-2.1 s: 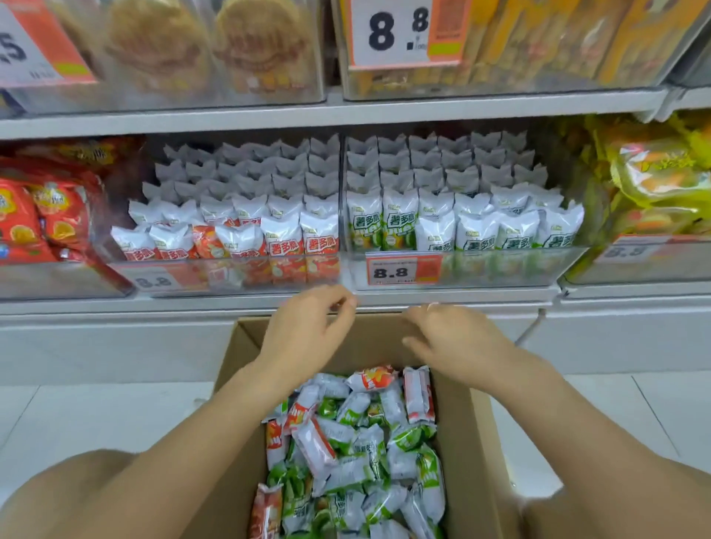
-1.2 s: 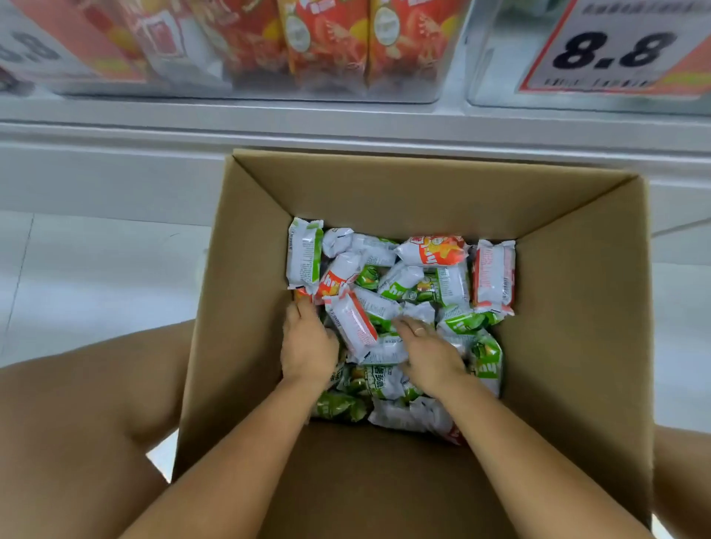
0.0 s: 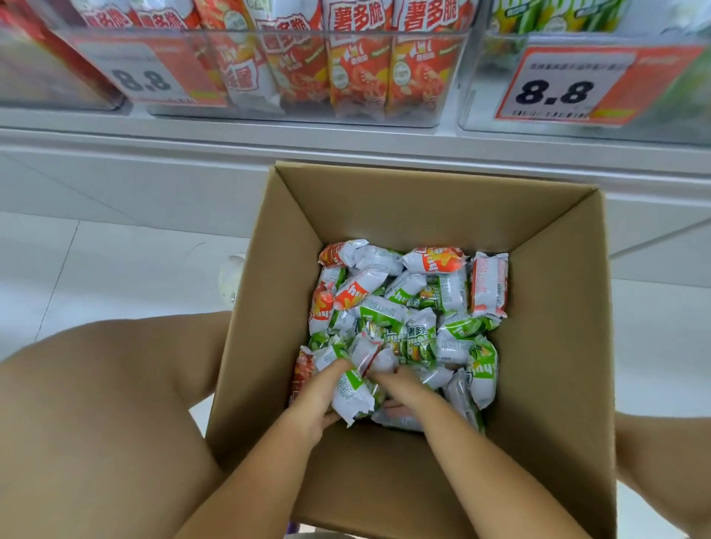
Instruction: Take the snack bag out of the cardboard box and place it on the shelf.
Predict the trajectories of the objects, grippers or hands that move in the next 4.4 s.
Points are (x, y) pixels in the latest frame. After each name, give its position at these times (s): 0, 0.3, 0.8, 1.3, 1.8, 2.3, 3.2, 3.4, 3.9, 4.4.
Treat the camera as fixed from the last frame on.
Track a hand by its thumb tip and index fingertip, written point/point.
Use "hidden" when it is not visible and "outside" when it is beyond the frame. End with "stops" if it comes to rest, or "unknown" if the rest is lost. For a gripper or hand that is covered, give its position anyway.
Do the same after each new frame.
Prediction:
green and white snack bag: (345, 385) (329, 376) (366, 330) (355, 284) (379, 234) outside outside outside (516, 31) (516, 31)
green and white snack bag: (383, 365) (377, 381) (422, 328) (461, 293) (623, 118) outside outside outside (618, 2) (618, 2)
left hand: (354, 368)/(356, 370) (337, 356)/(346, 356) (369, 314)/(385, 314) (327, 275)/(381, 269) (426, 273)/(402, 226) outside outside (498, 9)/outside (390, 317)/(391, 307) (373, 340)/(374, 325)
right hand: (364, 370)/(378, 375) (364, 368)/(375, 363) (436, 297)/(462, 301) (522, 267)/(469, 272) (610, 160)/(648, 89) outside (584, 66)/(592, 36) outside (498, 312)/(500, 285) (489, 366)/(477, 357)

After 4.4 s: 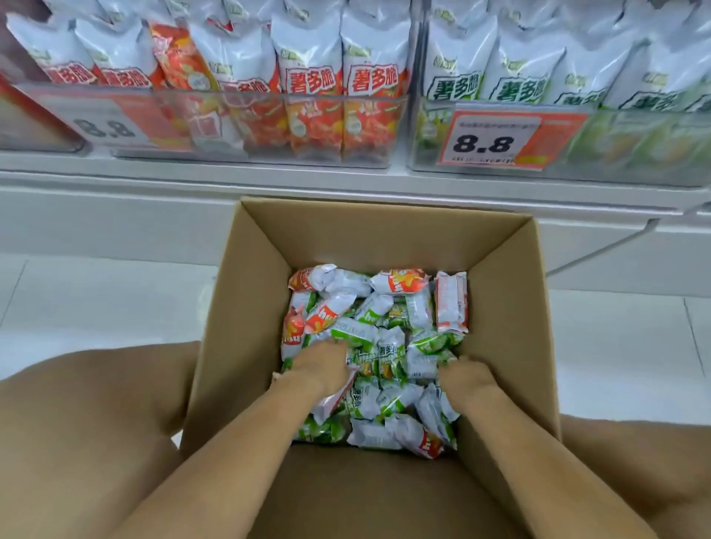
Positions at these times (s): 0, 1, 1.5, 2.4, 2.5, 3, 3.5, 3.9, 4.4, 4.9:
green and white snack bag: (353, 332) (359, 333) (354, 351) (353, 370) (360, 345) (444, 243) (517, 177) (516, 139) (548, 153) (509, 217)
green and white snack bag: (448, 383) (411, 365) (413, 343) (431, 415) (479, 394) outside outside outside (679, 141) (486, 154)
left hand: (344, 362)/(344, 347) (361, 334)/(350, 323) (346, 333)/(377, 323) (373, 433)/(358, 340) (373, 425)/(340, 307) (480, 251)/(401, 170) (603, 62)/(492, 101) (600, 10)/(608, 53) outside/(575, 84) (482, 70)/(505, 125)
right hand: (454, 379)/(444, 371) (406, 375)/(418, 348) (425, 345)/(401, 323) (412, 415)/(414, 345) (433, 399)/(451, 306) (639, 162)/(691, 83) outside/(602, 56) outside/(602, 35) outside/(650, 16) (568, 128)/(585, 94)

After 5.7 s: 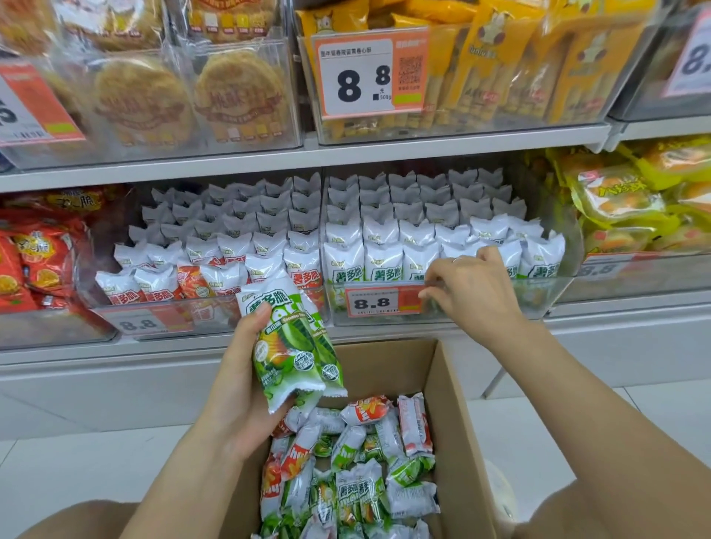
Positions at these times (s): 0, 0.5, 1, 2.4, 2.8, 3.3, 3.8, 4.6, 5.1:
green and white snack bag: (323, 353) (281, 305) (355, 264) (336, 173) (347, 176) (343, 175) (344, 178) (342, 179) (343, 188)
green and white snack bag: (282, 346) (313, 343) (397, 256) (379, 174) (383, 175) (383, 175) (380, 176) (380, 180) (379, 187)
clear plastic bin of green snack bags: (444, 244) (450, 267) (444, 275) stops
left hand: (273, 310)/(312, 313) (309, 309)/(338, 297) (374, 216)/(356, 218) (330, 149)/(324, 151) (353, 165)/(345, 163) (348, 176)/(327, 161) (355, 184)/(328, 163) (345, 178)/(319, 168) (314, 297)/(320, 288)
right hand: (417, 282)/(430, 273) (428, 320)/(437, 312) (393, 261)/(385, 273) (377, 171)/(379, 170) (379, 172)/(379, 177) (378, 174)/(386, 169) (380, 175)/(390, 174) (387, 178)/(389, 195) (378, 265)/(364, 268)

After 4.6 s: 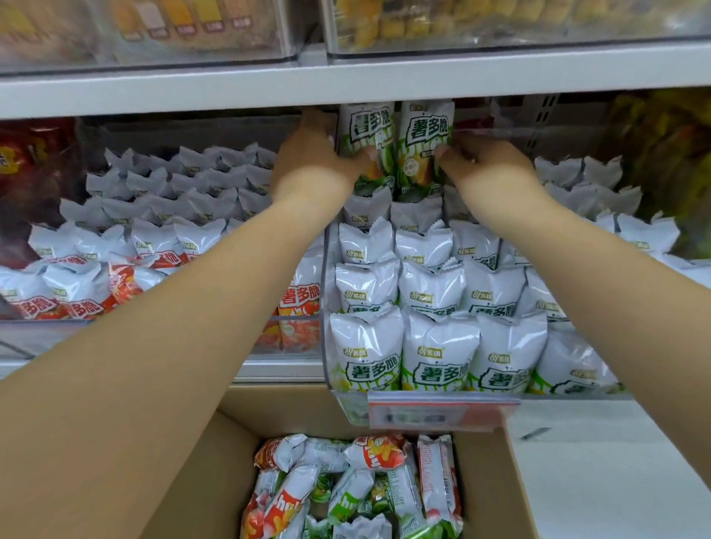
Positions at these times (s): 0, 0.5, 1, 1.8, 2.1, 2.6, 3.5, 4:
green and white snack bag: (367, 144) (351, 148) stops
red and white snack bag: hidden outside outside outside outside outside (14, 442) (42, 395)
red and white snack bag: hidden outside outside outside outside outside outside (51, 427)
clear plastic bin of red snack bags: (172, 247) (172, 247) (172, 247) (172, 247) (172, 247) (172, 247) (188, 245) (192, 252)
left hand: (372, 141)/(333, 126) (302, 356)/(314, 344) outside outside outside outside/(307, 536) (91, 455)/(96, 362) (86, 403)/(105, 334)
right hand: (437, 144)/(437, 172) (433, 304)/(403, 306) outside outside outside (355, 531)/(378, 505) (153, 467)/(205, 353) (212, 384)/(242, 312)

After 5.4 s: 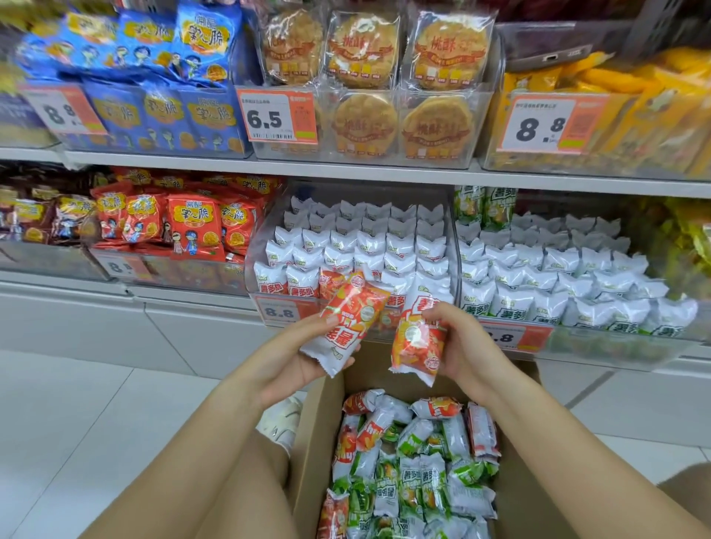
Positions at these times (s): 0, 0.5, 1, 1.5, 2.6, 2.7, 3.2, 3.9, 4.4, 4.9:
red and white snack bag: (347, 322) (333, 254) (378, 214) (400, 194) (399, 194) (399, 195) (404, 195) (405, 192) (409, 199) (409, 199)
red and white snack bag: (420, 333) (457, 248) (447, 215) (433, 195) (430, 196) (430, 196) (434, 196) stops
left hand: (349, 325)/(357, 323) (314, 240)/(326, 252) (364, 191)/(372, 205) (392, 179)/(394, 176) (402, 192)/(393, 188) (401, 190)/(391, 190) (405, 197)/(396, 197) (426, 215)/(389, 189) (417, 221)/(405, 218) (409, 385)/(418, 385)
right hand: (416, 314)/(411, 317) (454, 249)/(465, 241) (448, 193)/(455, 207) (436, 180)/(446, 180) (442, 201)/(451, 187) (449, 205)/(453, 186) (437, 222)/(437, 194) (434, 233)/(432, 223) (429, 237)/(430, 227) (462, 367)/(449, 364)

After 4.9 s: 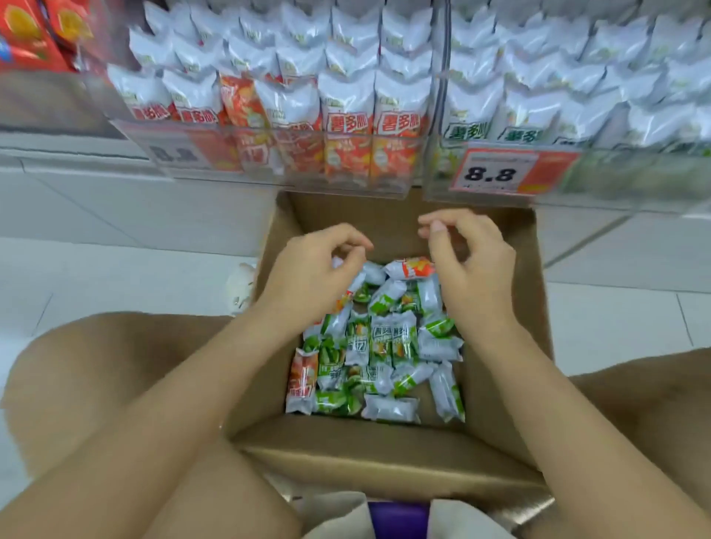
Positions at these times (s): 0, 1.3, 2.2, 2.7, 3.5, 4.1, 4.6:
green and white snack bag: (375, 378) (369, 416) (381, 330) (418, 240) outside outside outside
green and white snack bag: (411, 376) (397, 380) (425, 333) (569, 214) outside outside outside
left hand: (362, 248)/(375, 248) (357, 410)/(364, 382) (410, 309)/(399, 310) (427, 200)/(472, 213) outside outside outside
right hand: (436, 220)/(418, 218) (416, 398)/(404, 365) (412, 310)/(412, 319) (494, 194)/(472, 196) outside outside outside

